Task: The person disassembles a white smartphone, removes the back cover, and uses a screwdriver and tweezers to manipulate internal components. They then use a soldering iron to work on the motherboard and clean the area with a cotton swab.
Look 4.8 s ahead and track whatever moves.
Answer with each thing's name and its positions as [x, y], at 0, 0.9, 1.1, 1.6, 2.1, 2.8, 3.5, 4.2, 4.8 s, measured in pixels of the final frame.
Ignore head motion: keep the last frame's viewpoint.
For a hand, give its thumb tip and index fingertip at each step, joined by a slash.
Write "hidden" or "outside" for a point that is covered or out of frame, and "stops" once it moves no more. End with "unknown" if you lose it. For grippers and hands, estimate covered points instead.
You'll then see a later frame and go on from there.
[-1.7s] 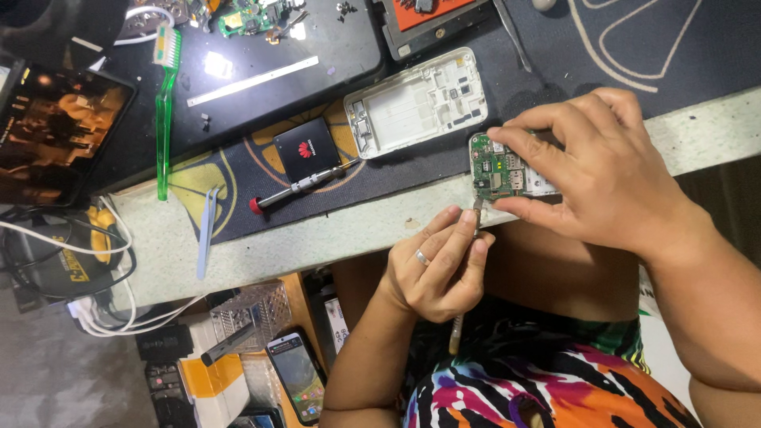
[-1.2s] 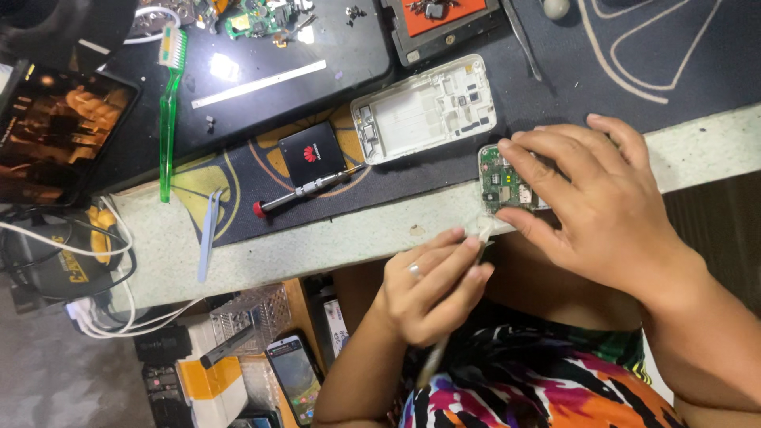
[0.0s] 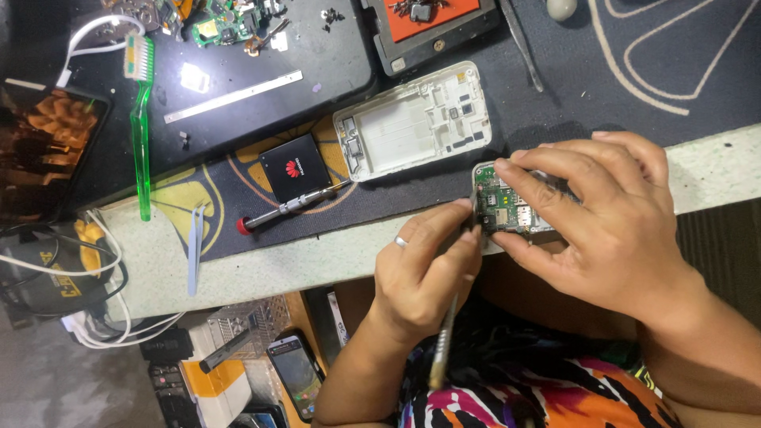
metal craft knife with brass end: [454, 297] [455, 300] [457, 298] [451, 298] [452, 299] [476, 289] [475, 290] [471, 293] [468, 296]
left hand: [478, 230]/[467, 233] [480, 228]/[468, 237] [481, 230]/[468, 236] [481, 232]/[466, 244] [485, 234]/[469, 243] [489, 236]/[475, 260] [488, 238]/[474, 262] [482, 238]/[478, 243] [484, 232]/[475, 243]

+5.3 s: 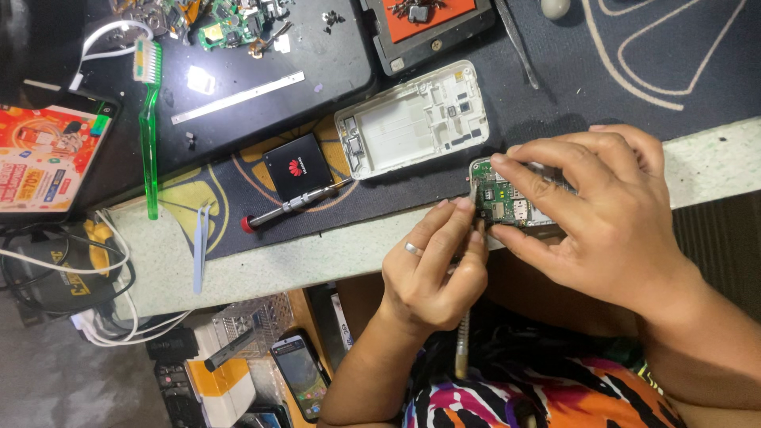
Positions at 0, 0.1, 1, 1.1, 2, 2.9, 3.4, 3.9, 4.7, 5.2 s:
metal craft knife with brass end: [466, 283] [466, 280] [440, 302] [429, 295] [437, 308] [459, 316] [456, 326] [352, 224] hidden hidden
flat metal pry spudger: [514, 36] [514, 36] [514, 36] [514, 36] [514, 36] [514, 36] [514, 36] [514, 36] [514, 36] outside
left hand: [481, 229]/[471, 236] [478, 227]/[471, 234] [465, 240]/[455, 247] [463, 237]/[444, 240] [469, 248]/[456, 257] [478, 250]/[460, 289] [486, 252]/[461, 285] [375, 235]/[340, 232] [431, 138]/[425, 127] [530, 87]/[518, 75]

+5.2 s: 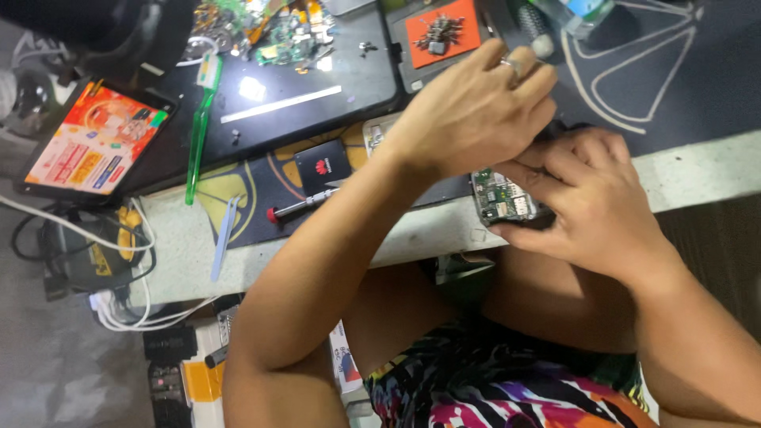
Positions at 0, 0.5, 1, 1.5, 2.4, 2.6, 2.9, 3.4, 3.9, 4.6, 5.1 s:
flat metal pry spudger: [496, 30] [511, 155] [403, 233] [426, 268] [431, 274] [445, 276] [442, 277] [445, 275] [444, 276] [466, 278] [479, 276]
left hand: [525, 115]/[516, 106] [477, 239]/[477, 218] [440, 210]/[434, 204] [462, 254]/[461, 243] [467, 259]/[463, 253] [472, 259]/[461, 263] [470, 257]/[456, 265] [478, 256]/[465, 252] [479, 258]/[464, 252] [489, 258]/[474, 272] [495, 262]/[483, 274]
right hand: [500, 230]/[502, 171] [499, 222]/[508, 168] [495, 224]/[492, 166] stops

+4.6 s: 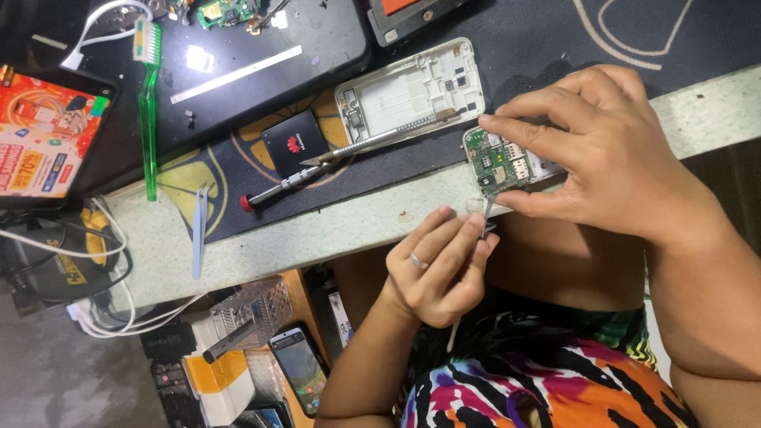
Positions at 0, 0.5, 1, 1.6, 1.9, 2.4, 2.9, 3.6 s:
flat metal pry spudger: [468, 276] [483, 264] [486, 218] [421, 283] [374, 235] [395, 228] [398, 227] [402, 223]
green phone motherboard: [497, 160] [499, 163] [497, 164] [497, 158] [504, 164] [503, 165] [501, 155] [597, 100]
white smartphone body: [528, 155] [530, 157] [528, 156] [529, 150] [538, 158] [538, 157] [538, 147] [542, 137]
left hand: [490, 234]/[475, 252] [496, 235]/[484, 250] [501, 229]/[483, 257] [440, 264]/[429, 270] [417, 203]/[409, 195] [431, 214]/[425, 209] [434, 214]/[427, 202] [442, 212]/[430, 203]
right hand: [503, 197]/[485, 126] [508, 198]/[487, 128] [513, 197]/[488, 130] [502, 197]/[486, 124] [496, 193]/[494, 122] [495, 208]/[501, 108] [492, 197]/[492, 113] [550, 153]/[590, 51]

